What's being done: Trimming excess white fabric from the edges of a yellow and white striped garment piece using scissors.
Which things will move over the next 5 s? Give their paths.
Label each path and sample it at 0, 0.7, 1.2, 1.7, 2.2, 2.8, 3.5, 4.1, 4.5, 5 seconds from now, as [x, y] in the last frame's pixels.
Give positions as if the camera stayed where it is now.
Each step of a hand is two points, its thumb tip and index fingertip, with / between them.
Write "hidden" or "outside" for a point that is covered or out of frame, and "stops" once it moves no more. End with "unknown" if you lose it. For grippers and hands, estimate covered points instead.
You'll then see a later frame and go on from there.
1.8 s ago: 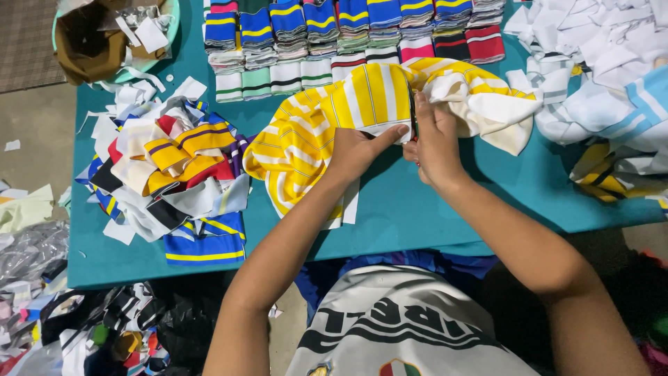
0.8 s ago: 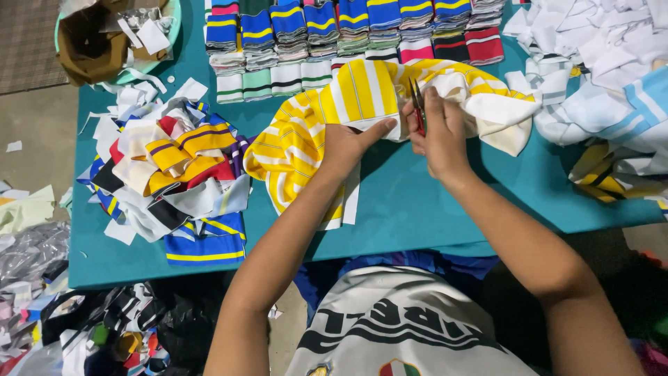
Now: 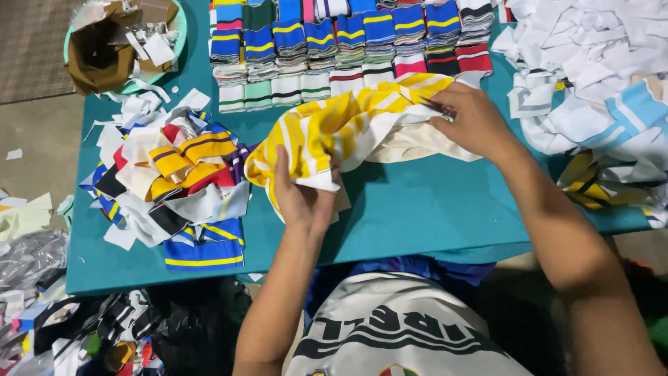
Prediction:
yellow and white striped garment: [350, 120] [370, 128] [377, 124] [380, 119] [379, 118] [388, 117] [383, 111] [382, 111] stops
small thread snip scissors: [443, 108] [508, 88] [447, 114] [419, 125] [441, 106] [429, 113] [399, 142] [391, 147] [391, 136] [394, 137]
left hand: [280, 145]/[300, 133] [354, 184]/[341, 196] [361, 136]/[357, 126] [374, 139]/[361, 127] [369, 142]/[370, 119] [374, 135]/[382, 115] [371, 125]/[378, 101] [377, 126]/[369, 97] stops
right hand: [431, 119]/[427, 97] [489, 93]/[492, 79] [436, 128]/[427, 120] [412, 137]/[416, 125] [423, 109]/[415, 96] [416, 106]/[411, 100] [395, 142]/[395, 166] [393, 120]/[381, 154] [395, 116]/[388, 155] [397, 116]/[395, 148]

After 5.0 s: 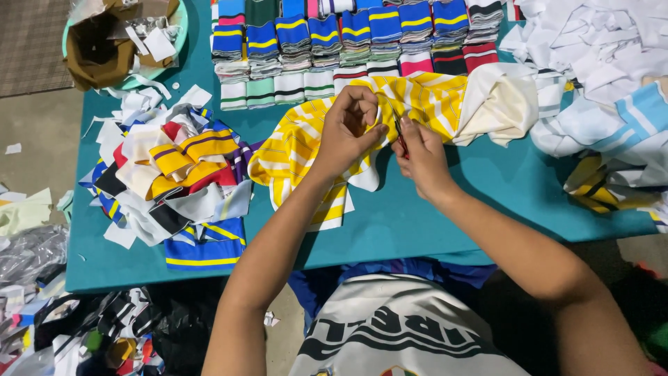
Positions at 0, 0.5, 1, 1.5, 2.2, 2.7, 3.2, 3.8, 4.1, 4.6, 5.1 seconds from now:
left hand: [386, 127]/[376, 99] [387, 128]/[377, 101] [388, 126]/[376, 99] [386, 125]/[375, 99] [387, 129]/[378, 101] [388, 135]/[382, 105] [385, 135]/[383, 106] [382, 138]/[382, 107] [383, 143]/[385, 108] stops

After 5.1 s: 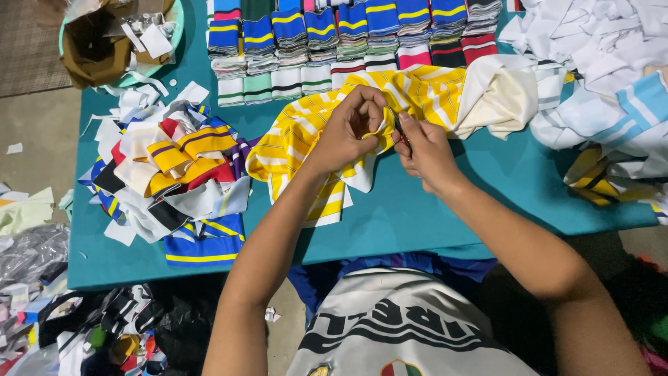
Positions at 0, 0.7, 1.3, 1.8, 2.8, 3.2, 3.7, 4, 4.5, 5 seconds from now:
yellow and white striped garment: [389, 107] [374, 105] [379, 92] [379, 126] [382, 97] [383, 106] [387, 101] [386, 101] [385, 97] [387, 102]
small thread snip scissors: [400, 133] [443, 113] [555, 44] [491, 103] [454, 91] [433, 104] [463, 80] [450, 76] [426, 85] [423, 108]
left hand: [378, 141]/[385, 105] [341, 102]/[330, 82] [271, 102]/[263, 74] [316, 164]/[314, 154] [341, 93]/[346, 77] [357, 133]/[359, 118] [358, 146]/[367, 104] [376, 103]/[348, 103] [375, 114]/[370, 112] [378, 114]/[372, 99]
right hand: [403, 112]/[393, 140] [418, 125]/[436, 106] [529, 53]/[524, 42] [489, 119]/[476, 92] [439, 102]/[436, 82] [432, 112]/[424, 98] [462, 94]/[457, 71] [445, 108]/[446, 60] [419, 99]/[409, 74] [399, 125]/[405, 104]

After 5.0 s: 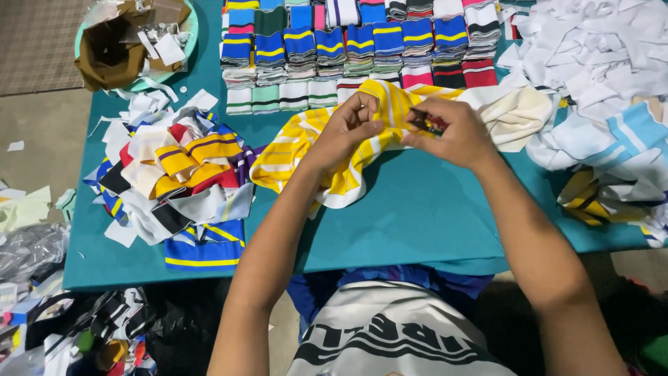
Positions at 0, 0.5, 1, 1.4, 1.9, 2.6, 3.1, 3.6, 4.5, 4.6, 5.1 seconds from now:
yellow and white striped garment: [391, 115] [388, 115] [391, 113] [393, 104] [399, 103] [388, 109] [396, 102] [392, 109] [400, 109] [397, 99] [373, 115]
small thread snip scissors: [426, 122] [432, 117] [439, 108] [393, 134] [401, 134] [417, 123] [483, 81] [415, 132] [430, 105] [441, 102] [473, 124]
left hand: [382, 125]/[377, 111] [397, 125]/[368, 122] [375, 109]/[371, 98] [372, 106]/[363, 102] [391, 130]/[388, 99] [362, 100]/[358, 102] [384, 125]/[370, 102] [379, 113]/[380, 120] [388, 128]/[388, 113] [404, 142]/[409, 119] [378, 132]/[369, 122]
right hand: [402, 137]/[409, 117] [415, 120]/[411, 120] [428, 103]/[413, 97] [395, 117]/[385, 149] [405, 119]/[391, 137] [394, 125]/[404, 128] [482, 77]/[481, 64] [399, 133]/[401, 141] [417, 102]/[415, 92] [429, 92]/[426, 90] [457, 108]/[454, 99]

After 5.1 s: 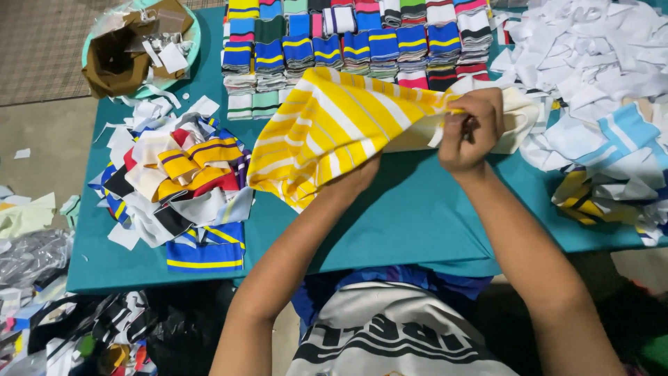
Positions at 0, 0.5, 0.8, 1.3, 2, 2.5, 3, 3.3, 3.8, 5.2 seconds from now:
yellow and white striped garment: [371, 120] [364, 120] [377, 115] [375, 122] [384, 113] [383, 107] [386, 112] [373, 110] [379, 113] [382, 110]
small thread snip scissors: [468, 127] [420, 129] [438, 102] [432, 105] [439, 97] [489, 73] [474, 73] [399, 131] [399, 140] [402, 128]
left hand: [376, 137]/[367, 127] [368, 134]/[359, 120] [352, 102]/[337, 109] [394, 164]/[380, 181] [384, 146]/[380, 127] [336, 110]/[334, 99] [363, 135]/[366, 107] [358, 125]/[351, 101] [370, 122]/[371, 113] [385, 125]/[382, 128]
right hand: [452, 112]/[449, 103] [405, 119]/[402, 119] [435, 93]/[428, 88] [426, 97]/[423, 95] [433, 88]/[430, 87] [480, 74]/[485, 65] [464, 78]/[463, 44] [401, 121]/[397, 146] [400, 117]/[389, 133] [398, 107]/[400, 144]

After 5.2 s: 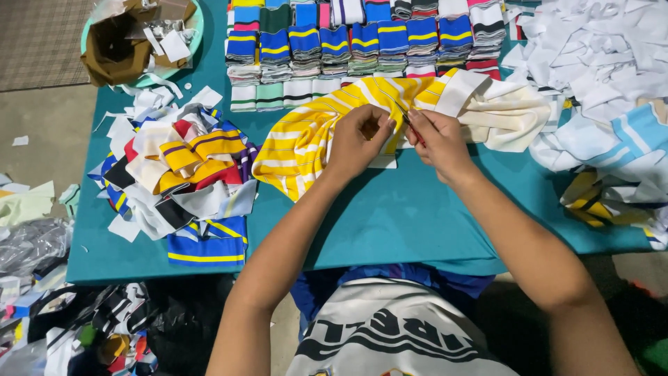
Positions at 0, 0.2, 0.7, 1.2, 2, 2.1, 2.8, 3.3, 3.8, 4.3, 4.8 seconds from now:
left hand: [394, 121]/[390, 123] [394, 122]/[390, 124] [395, 124]/[391, 121] [393, 127]/[389, 117] [398, 140]/[395, 102] [397, 140]/[393, 98] [397, 138]/[389, 95] [396, 138]/[388, 95] [398, 141]/[390, 93] [398, 143]/[393, 93] [397, 146]/[394, 92]

